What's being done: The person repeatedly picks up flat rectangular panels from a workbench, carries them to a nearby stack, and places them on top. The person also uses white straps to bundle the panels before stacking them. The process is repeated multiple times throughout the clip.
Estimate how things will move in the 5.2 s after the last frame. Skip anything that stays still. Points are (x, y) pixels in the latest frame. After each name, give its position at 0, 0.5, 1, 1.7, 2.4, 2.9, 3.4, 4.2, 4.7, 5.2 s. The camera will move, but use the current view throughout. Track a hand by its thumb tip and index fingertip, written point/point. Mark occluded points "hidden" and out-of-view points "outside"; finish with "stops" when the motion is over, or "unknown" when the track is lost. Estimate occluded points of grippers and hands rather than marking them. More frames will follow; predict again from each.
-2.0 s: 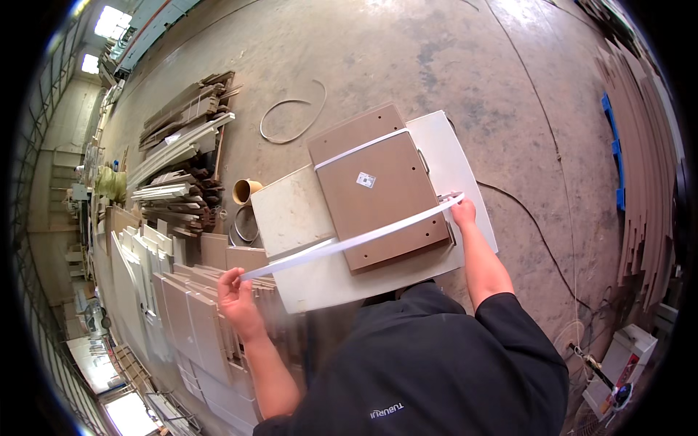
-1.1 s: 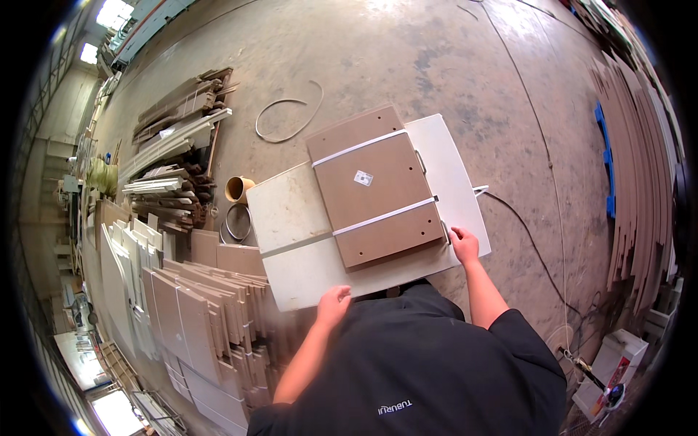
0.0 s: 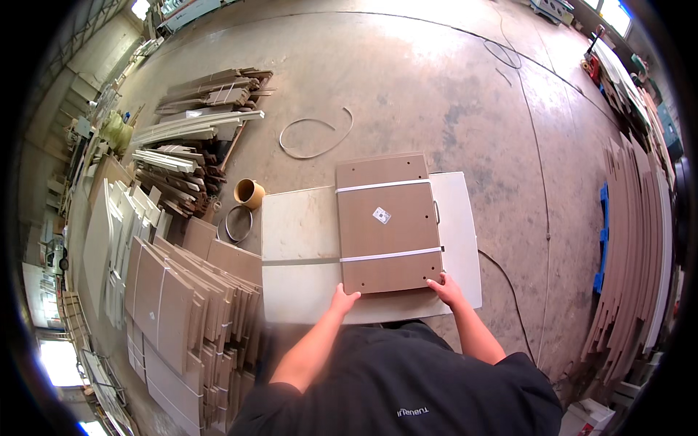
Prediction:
strapped bundle of brown panels: (388, 223) (388, 223) (388, 224) (357, 269) (244, 347) (206, 385) (183, 396) (147, 368) (144, 357) (141, 353)
white plastic strap: (390, 254) (391, 255) (390, 255) (369, 296) (284, 377) (230, 395) (193, 401) (146, 362) (142, 346) (139, 340)
left hand: (359, 292)/(347, 284) (358, 288)/(351, 282) (344, 276)/(337, 282) (336, 338)/(341, 337) (273, 414)/(279, 410) (240, 424)/(250, 420) (211, 429)/(220, 424) (155, 380)/(162, 377) (159, 383)/(162, 384) (156, 377)/(155, 378)
right hand: (429, 283)/(444, 273) (434, 277)/(441, 273) (441, 277)/(447, 275) (421, 261)/(421, 264) (295, 341)/(305, 347) (208, 361)/(221, 362) (172, 376)/(180, 378) (140, 350)/(143, 351) (160, 353)/(149, 339) (156, 342)/(144, 329)

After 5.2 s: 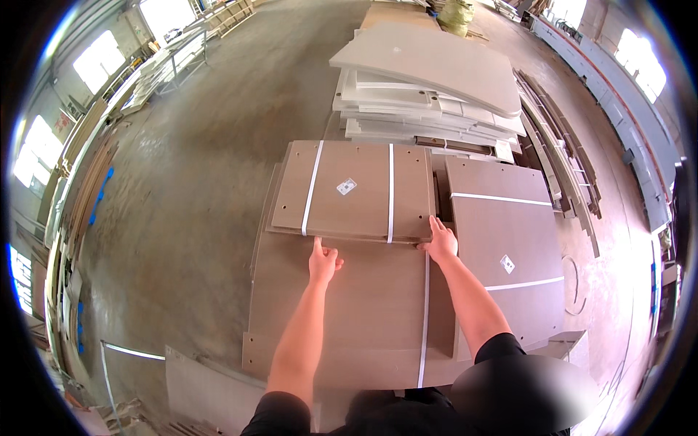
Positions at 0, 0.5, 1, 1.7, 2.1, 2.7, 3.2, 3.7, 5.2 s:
left hand: (335, 251)/(318, 237) (335, 253)/(324, 238) (424, 377)/(427, 357) (449, 370)/(447, 350) (432, 415)/(423, 406) outside/(425, 432) outside outside outside
right hand: (422, 248)/(434, 216) (421, 254)/(434, 229) (471, 365)/(475, 342) (518, 342)/(520, 333) (479, 384)/(475, 378) (457, 412)/(453, 408) (469, 412)/(465, 407) outside outside

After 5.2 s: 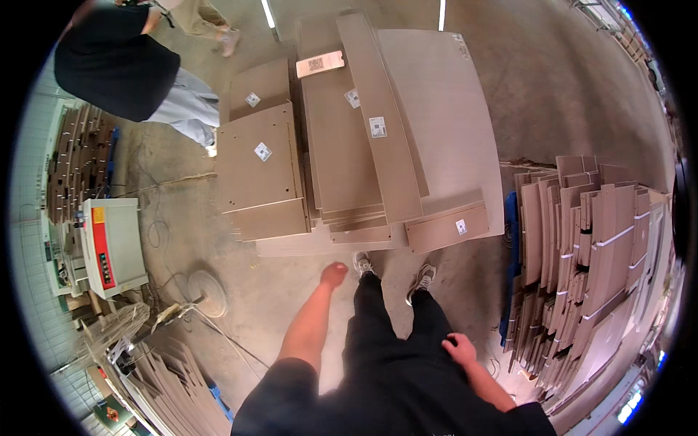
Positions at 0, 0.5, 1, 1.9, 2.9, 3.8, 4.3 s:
small brown panel: (361, 232) (375, 237) (387, 241) (436, 191) stops
stack of short brown panels: (447, 227) (447, 227) (447, 227) (486, 196) (477, 190) stops
long narrow brown panel: (377, 120) (377, 120) (377, 120) (377, 120) (373, 99) (464, 140) (460, 128)
left hand: (347, 267)/(345, 268) (352, 239)/(335, 233) (375, 264)/(367, 260) (438, 237)/(439, 238) (363, 297)/(359, 292) (338, 311)/(335, 311) (343, 274)/(337, 271)
right hand: (445, 343)/(450, 337) (428, 350)/(433, 346) (431, 249)/(433, 259) (490, 236)/(499, 225) (381, 199)/(417, 173) (476, 206)/(499, 193) (442, 181)/(443, 178)

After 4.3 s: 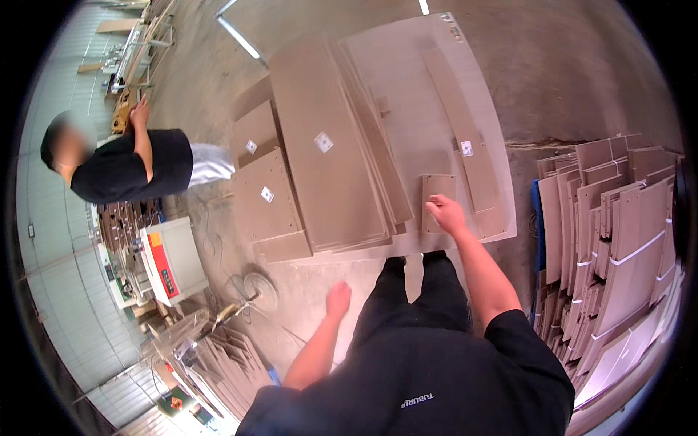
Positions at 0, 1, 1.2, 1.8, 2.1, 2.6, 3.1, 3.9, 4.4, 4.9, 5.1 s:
long wide brown panel: (324, 147) (344, 156) (356, 181) (417, 304) (448, 373) (441, 435) (439, 435) hidden hidden hidden hidden
left hand: (346, 288)/(343, 284) (348, 255)/(341, 251) (347, 264)/(348, 263) (378, 243)/(403, 244) (463, 329)/(467, 324) (443, 426)/(439, 418) (426, 383)/(429, 377) (345, 323)/(347, 319) (333, 324)/(336, 323) (350, 324)/(352, 317) (359, 323)/(363, 318)
right hand: (428, 204)/(432, 198) (400, 230)/(413, 234) (411, 260)/(420, 263) (418, 398)/(438, 394) (415, 429)/(418, 427) (401, 433)/(391, 426) (418, 425)/(409, 414) (422, 371)/(422, 366) (397, 351)/(400, 347) (419, 345)/(421, 342) (431, 344)/(433, 340)

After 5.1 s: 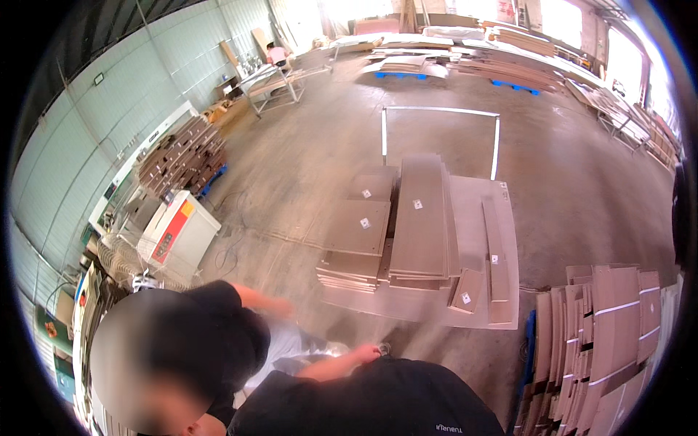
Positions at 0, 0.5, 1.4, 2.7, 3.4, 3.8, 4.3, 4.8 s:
pair of long wide brown panels: (420, 215) (420, 215) (420, 215) (420, 215) (419, 211) (420, 213) (438, 263) (461, 330)
left hand: (378, 355)/(381, 354) (376, 347)/(380, 343) (373, 354)/(373, 355) (380, 343)/(381, 344) (396, 265)/(392, 272) (396, 274)/(395, 280) (424, 323)/(426, 331) (418, 272)/(428, 282)
right hand: (453, 373)/(452, 375) (454, 383)/(454, 383) (465, 390)/(462, 395) (475, 377)/(471, 382) (476, 352)/(474, 357) (454, 325)/(453, 329) (484, 341)/(478, 357) outside

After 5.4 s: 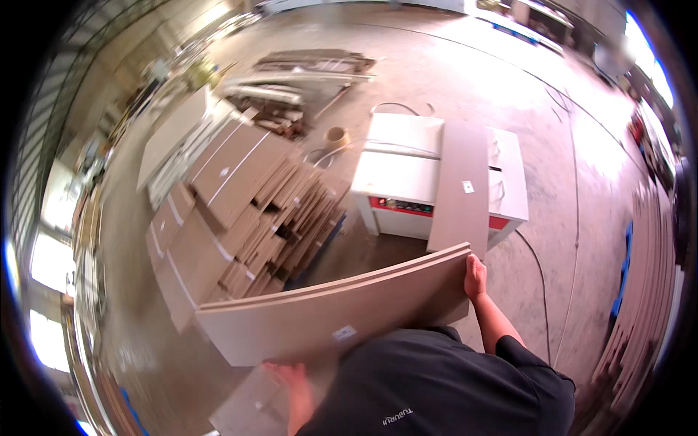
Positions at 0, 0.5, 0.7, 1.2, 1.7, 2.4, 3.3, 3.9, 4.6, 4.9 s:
long wide brown panel: (462, 187) (462, 187) (462, 187) (462, 187) (445, 198) (462, 207) (475, 204) (482, 194) (490, 195) (494, 195)
pair of long wide brown panels: (340, 316) (427, 203) (448, 191) (464, 170) (473, 160) (492, 171) (483, 177) (496, 178) (494, 192) (494, 195)
left hand: (267, 360)/(270, 344) (363, 192)/(376, 197) (414, 176)/(420, 186) (437, 184)/(432, 187) (437, 175)/(435, 177) (454, 187)/(449, 189) (357, 147)/(361, 160) (464, 163)/(464, 168) (497, 181)/(500, 177) (495, 179)/(499, 175)
right hand: (471, 256)/(464, 261) (512, 301)/(503, 312) (492, 331)/(480, 339) (468, 306)/(459, 314) (461, 263)/(454, 270) (483, 282)/(473, 284) (462, 284)/(449, 301) (464, 269)/(454, 286) (456, 286)/(449, 304) (453, 292)/(445, 308)

